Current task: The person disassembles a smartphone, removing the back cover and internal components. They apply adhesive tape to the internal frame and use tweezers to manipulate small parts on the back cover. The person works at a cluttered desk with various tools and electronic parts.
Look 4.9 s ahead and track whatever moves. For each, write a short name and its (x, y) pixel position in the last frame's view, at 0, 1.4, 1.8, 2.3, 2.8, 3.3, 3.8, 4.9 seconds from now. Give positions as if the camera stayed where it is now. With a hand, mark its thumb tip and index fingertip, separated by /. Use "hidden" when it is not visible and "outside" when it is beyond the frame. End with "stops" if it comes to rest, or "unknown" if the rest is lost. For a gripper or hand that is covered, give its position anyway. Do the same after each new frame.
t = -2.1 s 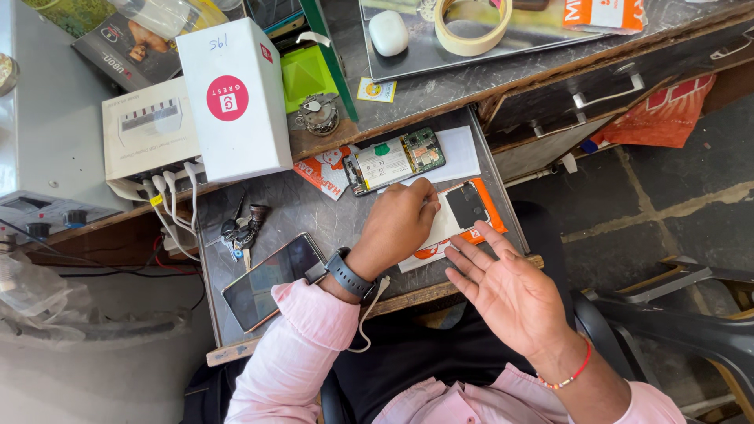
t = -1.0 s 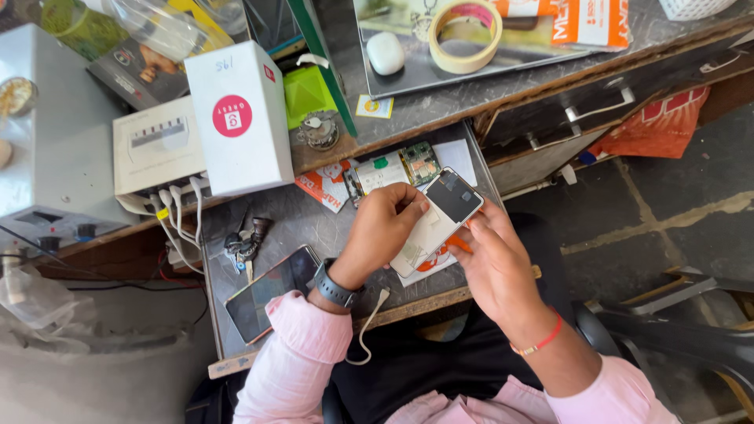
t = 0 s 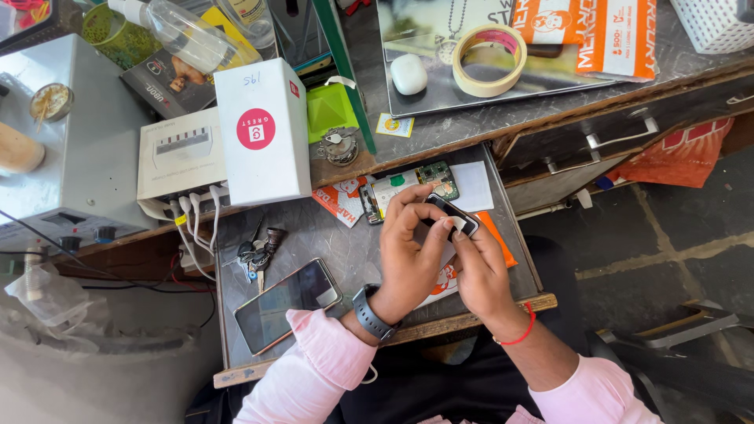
silver phone back cover with black patch: (445, 236) (449, 236) (450, 237) (452, 240) (452, 241) (454, 244) (454, 246) (453, 250)
left hand: (448, 222)/(443, 220) (455, 228)/(448, 224) (456, 229)/(449, 225) (458, 230)/(451, 226) (459, 229)/(450, 226) (459, 229)/(453, 223) (463, 231)/(452, 220) (457, 229)/(448, 217)
right hand: (458, 230)/(440, 220) (468, 237)/(448, 216) (469, 238)/(450, 216) (473, 236)/(451, 218) (473, 238)/(452, 222) (474, 241)/(453, 223) (476, 241)/(456, 222) (476, 244)/(460, 223)

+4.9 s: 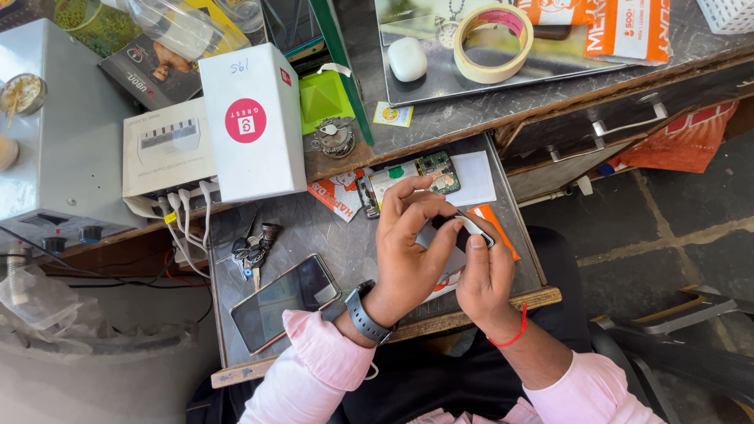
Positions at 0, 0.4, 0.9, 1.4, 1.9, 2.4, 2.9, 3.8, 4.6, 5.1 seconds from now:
left hand: (458, 224)/(449, 212) (457, 228)/(452, 224) (456, 225)/(450, 221) (458, 225)/(451, 219) (457, 226)/(452, 220) (458, 226)/(449, 220) (461, 235)/(463, 222) (467, 232)/(464, 216) (463, 241)/(473, 228) (460, 244)/(478, 231)
right hand: (478, 239)/(460, 217) (478, 238)/(463, 215) (477, 238)/(462, 217) (477, 241)/(462, 219) (478, 244)/(463, 221) (480, 246)/(466, 222) (486, 238)/(468, 217) (485, 241)/(467, 222) (479, 243)/(457, 230) (473, 240)/(451, 230)

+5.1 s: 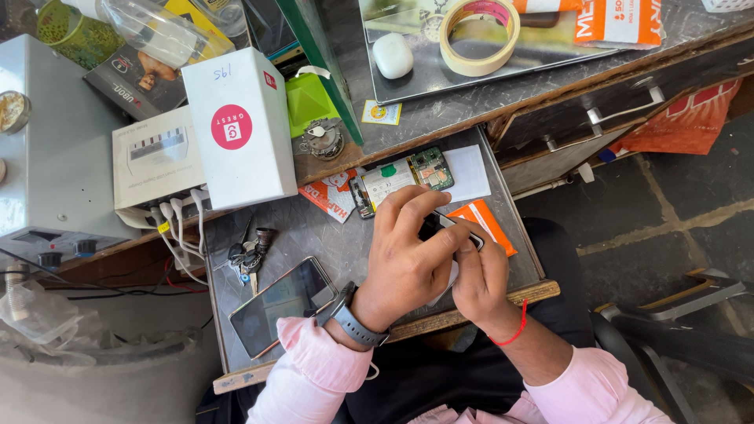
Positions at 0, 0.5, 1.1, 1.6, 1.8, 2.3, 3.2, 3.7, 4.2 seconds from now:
silver phone back cover with black patch: (448, 243) (447, 250) (443, 245) (444, 258) (444, 260) (445, 267) (437, 269) stops
left hand: (451, 243)/(468, 230) (430, 238)/(450, 222) (454, 250)/(462, 241) (430, 238)/(441, 231) (424, 235)/(435, 228) (423, 247)/(436, 231) (439, 230)/(435, 217) stops
right hand: (466, 238)/(443, 229) (462, 243)/(444, 223) (460, 247)/(449, 225) (459, 254)/(447, 232) (459, 256)/(446, 232) (461, 264)/(454, 237) (464, 258)/(449, 227) (477, 243)/(446, 229) (466, 237)/(445, 225)

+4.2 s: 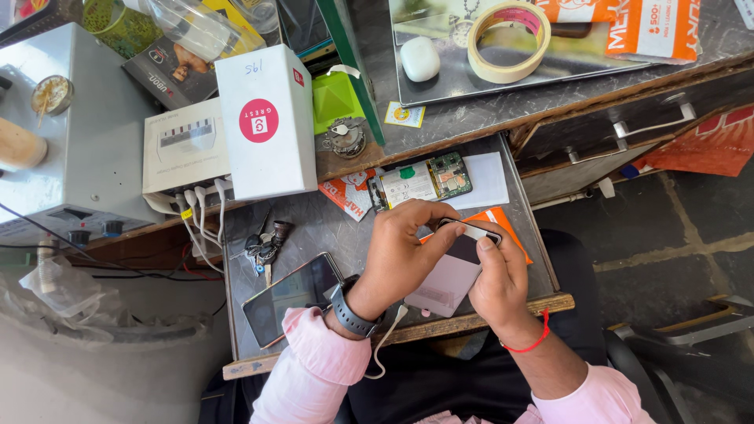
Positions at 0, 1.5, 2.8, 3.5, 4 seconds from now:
silver phone back cover with black patch: (452, 271) (471, 263) (477, 248) (451, 265) (445, 288)
left hand: (460, 228)/(453, 216) (451, 254)/(453, 245) (459, 263)/(459, 223) (442, 253)/(450, 234) (445, 231)/(436, 230)
right hand: (485, 241)/(464, 228) (476, 258)/(471, 240) (522, 227)/(514, 208) (534, 237)/(550, 199) (524, 237)/(530, 202)

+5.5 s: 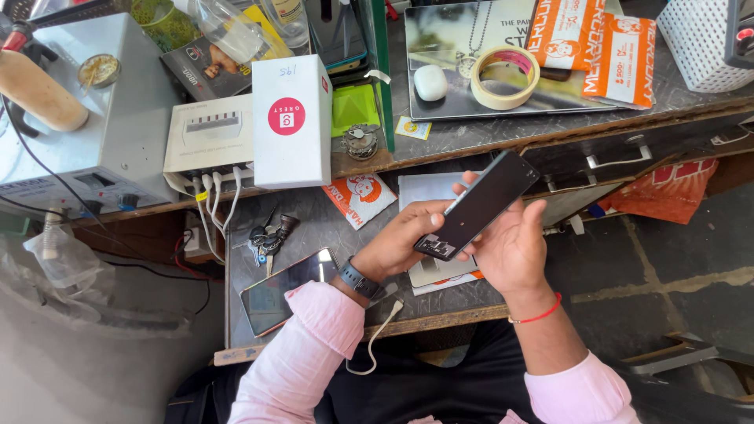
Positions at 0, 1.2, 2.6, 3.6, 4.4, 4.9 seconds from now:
opened smartphone body with exposed circuitry: (477, 205) (509, 215) (528, 264) (520, 260) (485, 270) (516, 268)
left hand: (439, 213)/(477, 215) (384, 163)/(386, 181) (609, 105)/(598, 95) outside unknown
right hand: (549, 202)/(481, 176) (583, 229)/(519, 182) (624, 281)/(561, 223) (604, 256)/(543, 218) (539, 246)/(487, 235) (585, 257)/(520, 221)

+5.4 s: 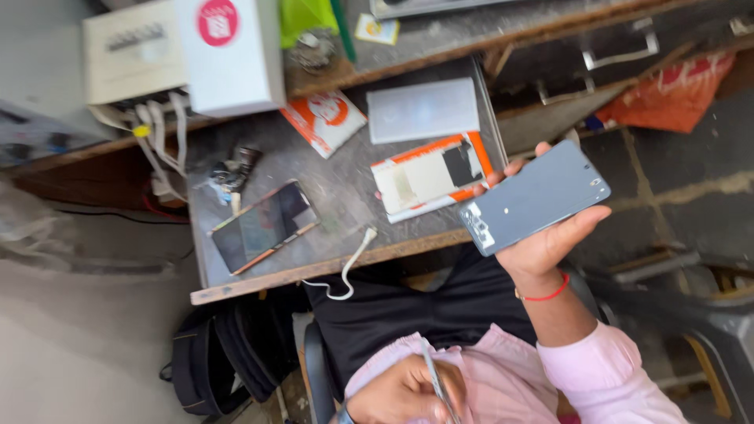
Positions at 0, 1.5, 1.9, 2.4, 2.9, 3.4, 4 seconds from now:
opened smartphone body with exposed circuitry: (535, 198) (543, 240) stops
metal tweezers: (439, 385) (454, 281) (456, 283) (454, 264) (451, 268) (452, 266) (458, 257)
left hand: (441, 404)/(444, 404) (461, 281)/(467, 264) (463, 281)/(468, 266) (462, 259)/(466, 245) (457, 263)/(460, 250) (461, 264)/(463, 249) (465, 260)/(469, 245)
right hand: (614, 212)/(541, 158) (584, 304)/(575, 206) stops

